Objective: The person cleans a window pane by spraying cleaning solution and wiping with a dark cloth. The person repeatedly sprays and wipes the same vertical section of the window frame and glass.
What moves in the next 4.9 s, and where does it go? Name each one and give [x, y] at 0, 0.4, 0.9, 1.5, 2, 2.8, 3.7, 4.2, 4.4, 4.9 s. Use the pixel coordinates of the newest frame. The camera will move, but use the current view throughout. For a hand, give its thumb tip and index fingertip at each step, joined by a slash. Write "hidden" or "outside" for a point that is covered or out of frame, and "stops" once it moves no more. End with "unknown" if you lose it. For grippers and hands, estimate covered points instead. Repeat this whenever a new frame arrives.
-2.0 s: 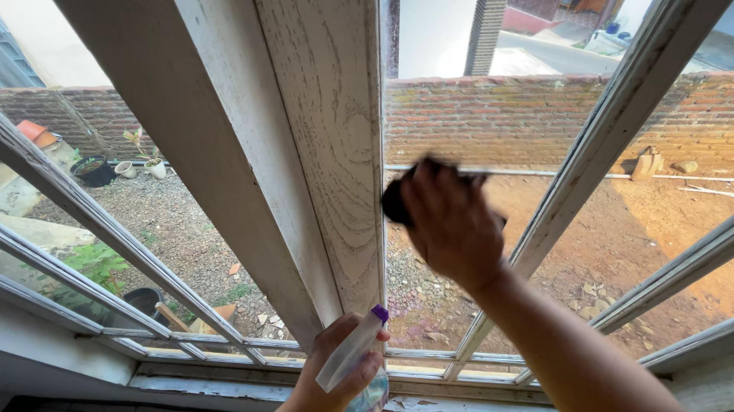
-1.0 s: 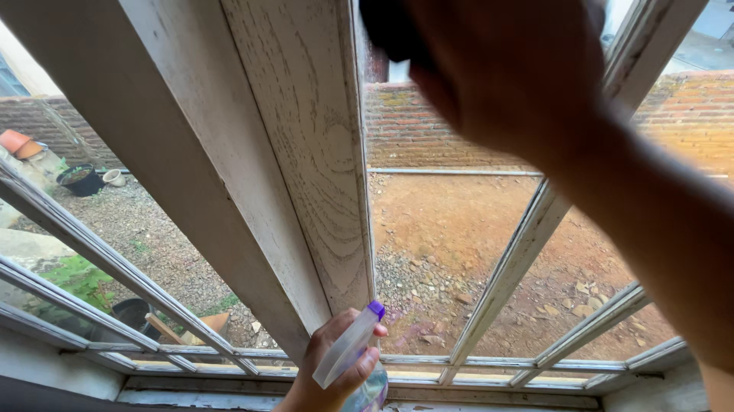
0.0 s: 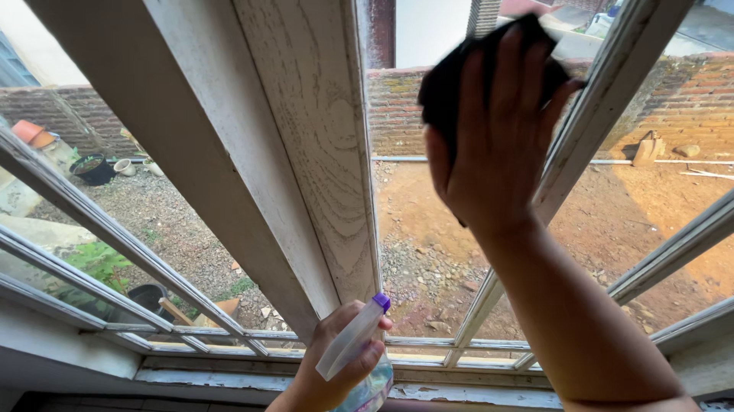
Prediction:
clear spray bottle with purple nozzle: [358, 351] [355, 354] [354, 353] [359, 355] [362, 357] [420, 345] [420, 320] [474, 296] [500, 295] [523, 280]
black cloth: [487, 92] [495, 204] [564, 51] [428, 232] outside [663, 46] [635, 86] [590, 157] [575, 181] [643, 82]
left hand: [379, 348]/[383, 332] [372, 351]/[379, 332] [373, 351]/[378, 330] [375, 353]/[381, 329] [384, 353]/[389, 333] [441, 345]/[443, 325] [442, 319]/[442, 307] [503, 293]/[498, 283] [528, 288]/[523, 275] [554, 260]/[541, 251]
right hand: [430, 132]/[472, 67] [449, 219]/[496, 183] [492, 73]/[568, 3] [401, 256]/[400, 218] [402, 35]/outside [626, 62]/outside [563, 135]/[607, 68] unknown

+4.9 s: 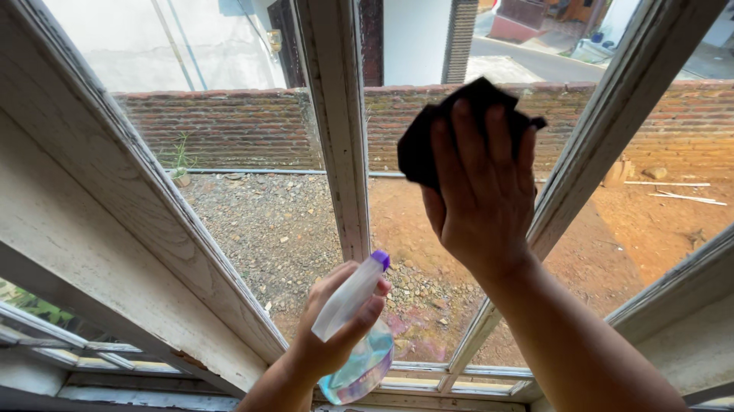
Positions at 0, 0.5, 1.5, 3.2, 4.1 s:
clear spray bottle with purple nozzle: [354, 320] [377, 211] [373, 286] [323, 343] [325, 351]
black cloth: [464, 135] [477, 230] [471, 230] [472, 47] [534, 71]
left hand: [379, 302]/[385, 289] [424, 175]/[415, 158] [401, 259]/[398, 253] [340, 333]/[345, 321] [342, 343]/[347, 334]
right hand: [428, 182]/[441, 136] [450, 250]/[453, 221] [445, 252]/[453, 220] [439, 133]/[471, 63] [503, 94]/[586, 11]

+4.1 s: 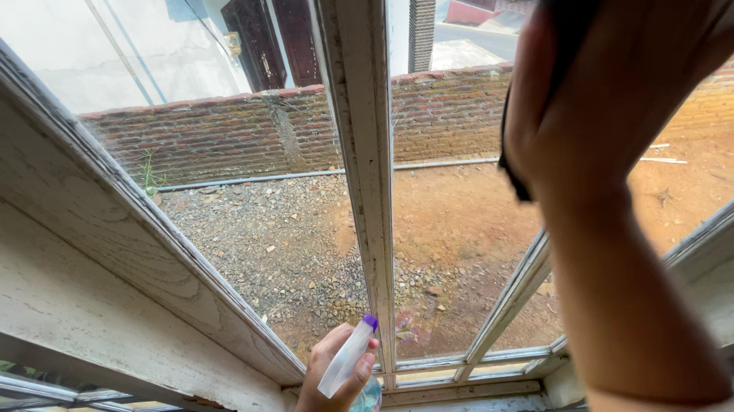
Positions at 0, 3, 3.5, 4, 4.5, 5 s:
clear spray bottle with purple nozzle: [353, 366] [357, 363] [362, 366] [363, 368] [361, 368] [369, 357]
black cloth: [562, 51] hidden [432, 280] [474, 58] [440, 289] [547, 122]
left hand: [371, 357]/[372, 345] [375, 353]/[377, 341] [381, 353]/[383, 336] [381, 354]/[384, 337] [381, 354]/[382, 339] [390, 342]/[390, 327]

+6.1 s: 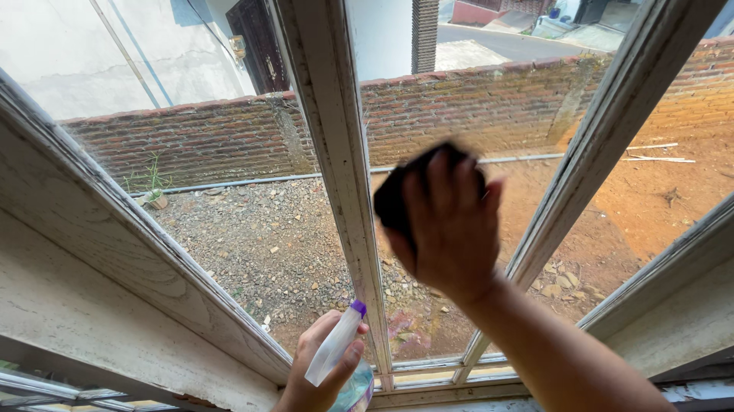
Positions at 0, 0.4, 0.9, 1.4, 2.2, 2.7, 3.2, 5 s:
clear spray bottle with purple nozzle: [342, 357] [340, 363] [345, 367] [342, 372] [331, 383] [323, 390] [320, 386] [334, 381]
black cloth: [422, 195] [438, 292] [475, 96] [420, 313] [420, 251] [506, 222] [476, 287] [419, 80]
left hand: [360, 344]/[363, 329] [356, 351]/[360, 337] [361, 356]/[364, 341] [359, 360]/[362, 347] [349, 371]/[352, 360] [339, 379]/[342, 368] [338, 379]/[340, 365] [352, 373]/[355, 359]
right hand: [389, 227]/[412, 172] [421, 311]/[425, 282] [430, 149]/[465, 68] [413, 329]/[398, 311] [404, 278]/[413, 246] [471, 235]/[526, 195] [446, 304]/[472, 274] [446, 130]/[415, 48]

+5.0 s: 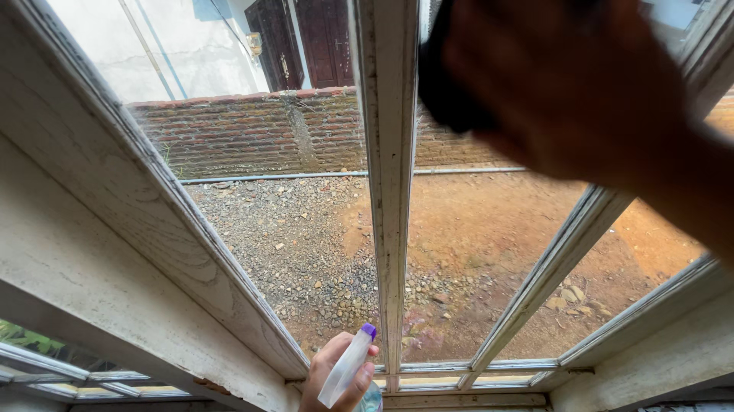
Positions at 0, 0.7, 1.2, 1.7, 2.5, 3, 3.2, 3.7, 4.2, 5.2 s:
clear spray bottle with purple nozzle: [351, 373] [352, 368] [351, 365] [357, 361] [362, 367] [353, 376] [350, 376] [338, 377] [350, 370] [366, 374]
black cloth: [464, 74] [463, 133] [462, 175] [518, 55] [556, 188] [435, 335] [460, 315] [540, 219] [477, 305] [497, 238]
left hand: [370, 366]/[371, 352] [370, 364]/[370, 352] [370, 361]/[371, 348] [374, 356]/[375, 344] [379, 362]/[379, 349] [370, 371]/[371, 358] [367, 370]/[368, 357] [356, 370]/[357, 355] [367, 365]/[367, 354] [383, 366]/[384, 355]

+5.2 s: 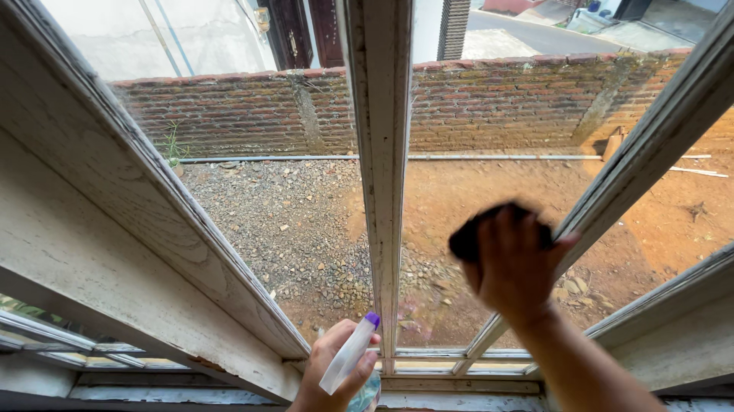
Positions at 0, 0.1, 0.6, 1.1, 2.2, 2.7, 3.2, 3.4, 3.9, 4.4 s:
clear spray bottle with purple nozzle: [354, 363] [351, 364] [337, 366] [340, 366] [342, 370] [353, 370] [350, 371] [346, 373] stops
black cloth: [495, 232] [541, 166] [433, 297] [571, 76] hidden [442, 283] [498, 224] [425, 255] [508, 264] [435, 294]
left hand: [371, 356]/[374, 344] [367, 357]/[370, 344] [355, 360]/[357, 345] [357, 362]/[358, 347] [358, 363]/[359, 351] [371, 367]/[373, 354] [370, 371]/[371, 358] [366, 373]/[366, 360] [360, 379]/[362, 366] [357, 379]/[360, 365]
right hand: [466, 252]/[487, 217] [497, 200]/[534, 153] [421, 307]/[413, 285] [493, 127]/[569, 30] unknown

